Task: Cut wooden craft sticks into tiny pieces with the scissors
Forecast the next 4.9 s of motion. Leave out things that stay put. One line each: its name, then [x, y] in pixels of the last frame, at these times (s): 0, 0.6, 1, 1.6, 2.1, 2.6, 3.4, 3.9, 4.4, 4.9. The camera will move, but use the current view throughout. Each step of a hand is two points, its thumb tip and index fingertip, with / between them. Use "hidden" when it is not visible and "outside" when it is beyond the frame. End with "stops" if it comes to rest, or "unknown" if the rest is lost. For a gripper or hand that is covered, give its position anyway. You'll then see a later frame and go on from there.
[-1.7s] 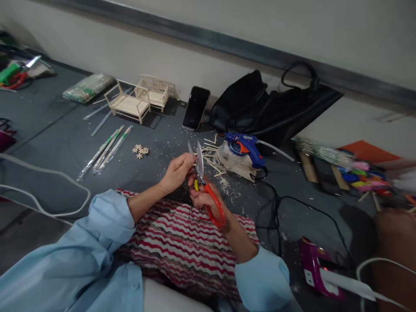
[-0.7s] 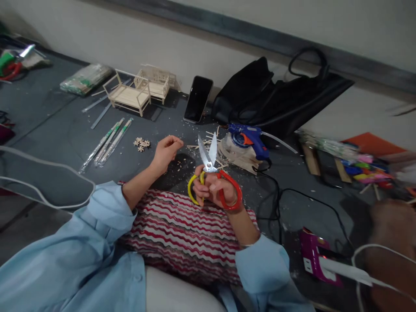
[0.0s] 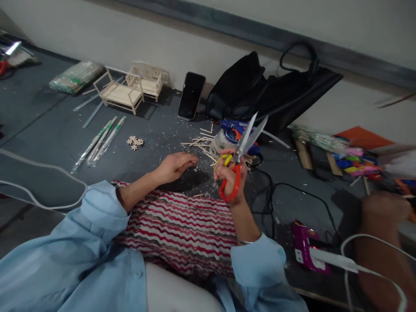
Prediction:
scissors with red and yellow handles: [237, 159] [216, 161] [202, 167] [199, 169] stops
short wooden stick: hidden hidden [186, 145] [188, 151] stops
left hand: [193, 164]/[200, 165] [181, 154]/[187, 155] [186, 147]/[188, 143] [190, 151]/[189, 153] [190, 152]/[189, 153] stops
right hand: [216, 165]/[221, 154] [203, 164]/[205, 154] [196, 171]/[199, 152] [195, 174]/[196, 152] [196, 177]/[193, 160] [198, 177]/[195, 161] stops

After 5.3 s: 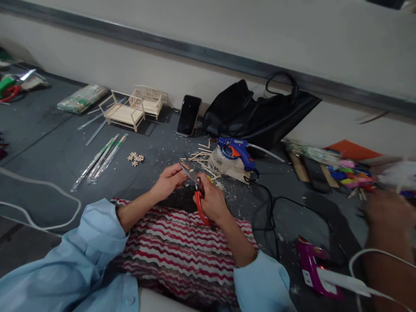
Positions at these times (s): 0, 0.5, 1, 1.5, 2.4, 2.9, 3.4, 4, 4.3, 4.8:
scissors with red and yellow handles: [197, 185] [197, 185] [194, 192] [196, 189] [195, 181] [201, 182] [215, 176] [208, 178] [208, 178] [206, 180]
left hand: [190, 170]/[189, 175] [190, 170]/[190, 173] [181, 163]/[194, 174] [184, 165]/[192, 175] [184, 159]/[188, 169] [191, 160]/[188, 167] [192, 174]/[193, 173] [177, 171]/[177, 172] [168, 165]/[172, 159] [180, 162]/[178, 158]
right hand: [198, 195]/[193, 180] [196, 192]/[194, 179] [191, 205]/[188, 191] [192, 204]/[188, 190] [190, 200]/[188, 187] [194, 199]/[190, 185] [202, 186]/[204, 172] [197, 186]/[198, 171] stops

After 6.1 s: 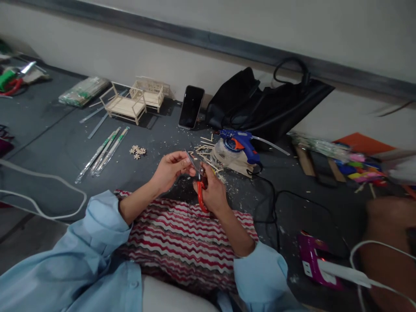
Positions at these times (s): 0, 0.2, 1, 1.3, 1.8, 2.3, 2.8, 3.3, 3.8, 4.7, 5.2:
left hand: [194, 160]/[191, 160] [194, 160]/[191, 160] [194, 160]/[191, 163] [193, 161]/[192, 163] [194, 161]/[194, 163] [194, 160]/[193, 164] [194, 160]/[193, 165] stops
right hand: [197, 182]/[197, 162] [197, 182]/[197, 163] [198, 185]/[195, 170] [198, 185]/[196, 170] [198, 186]/[196, 169] [198, 187]/[195, 173] stops

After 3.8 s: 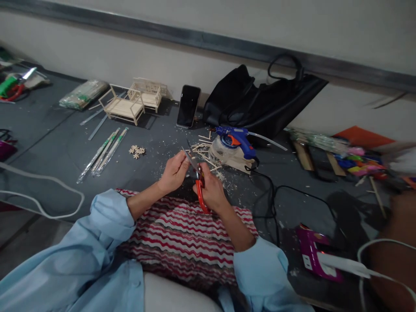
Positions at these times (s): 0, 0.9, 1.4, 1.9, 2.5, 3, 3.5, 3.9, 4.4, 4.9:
scissors with red and yellow handles: [198, 175] [198, 175] [196, 173] [199, 172] [195, 172] [195, 171] [206, 168] [199, 172] stops
left hand: [191, 158]/[189, 164] [190, 157]/[187, 166] [189, 157]/[188, 163] [188, 154]/[188, 160] [185, 150]/[187, 164] [184, 147]/[188, 158] [192, 153]/[190, 156] [191, 158]/[189, 169] [192, 158]/[184, 172] [192, 158]/[184, 171]
right hand: [197, 185]/[194, 169] [197, 185]/[193, 168] [195, 183]/[193, 171] [193, 189]/[191, 177] [190, 191]/[187, 179] [191, 189]/[188, 177] [199, 184]/[197, 172] [198, 186]/[197, 177] [198, 183]/[196, 175] [198, 180]/[197, 173]

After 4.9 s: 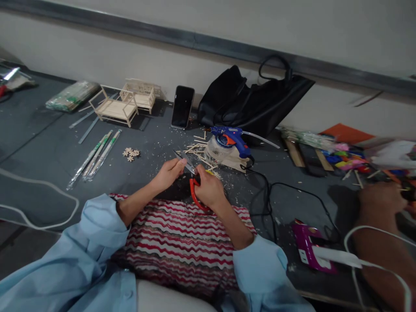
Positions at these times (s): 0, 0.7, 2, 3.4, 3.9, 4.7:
scissors with red and yellow handles: [194, 174] [203, 167] [202, 166] [203, 171] [201, 171] [198, 173]
short wooden stick: hidden hidden [180, 152] [189, 150] [189, 153] [189, 157]
left hand: [188, 159]/[181, 172] [176, 150]/[178, 153] [170, 163]/[173, 163] [190, 151]/[188, 150] [189, 152]/[184, 150] [190, 156]/[186, 151]
right hand: [194, 180]/[193, 174] [202, 175]/[201, 167] [200, 172]/[200, 162] [196, 175]/[199, 161] [195, 175]/[197, 162] [194, 178]/[194, 163]

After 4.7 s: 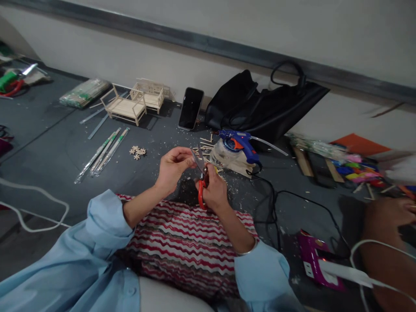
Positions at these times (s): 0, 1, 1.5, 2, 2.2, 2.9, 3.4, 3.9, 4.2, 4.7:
left hand: [197, 158]/[192, 153] [198, 156]/[197, 150] [195, 161]/[196, 166] [196, 161]/[196, 164] [196, 160]/[195, 164] [197, 159]/[196, 163] [193, 157]/[192, 162] [195, 158]/[191, 165] stops

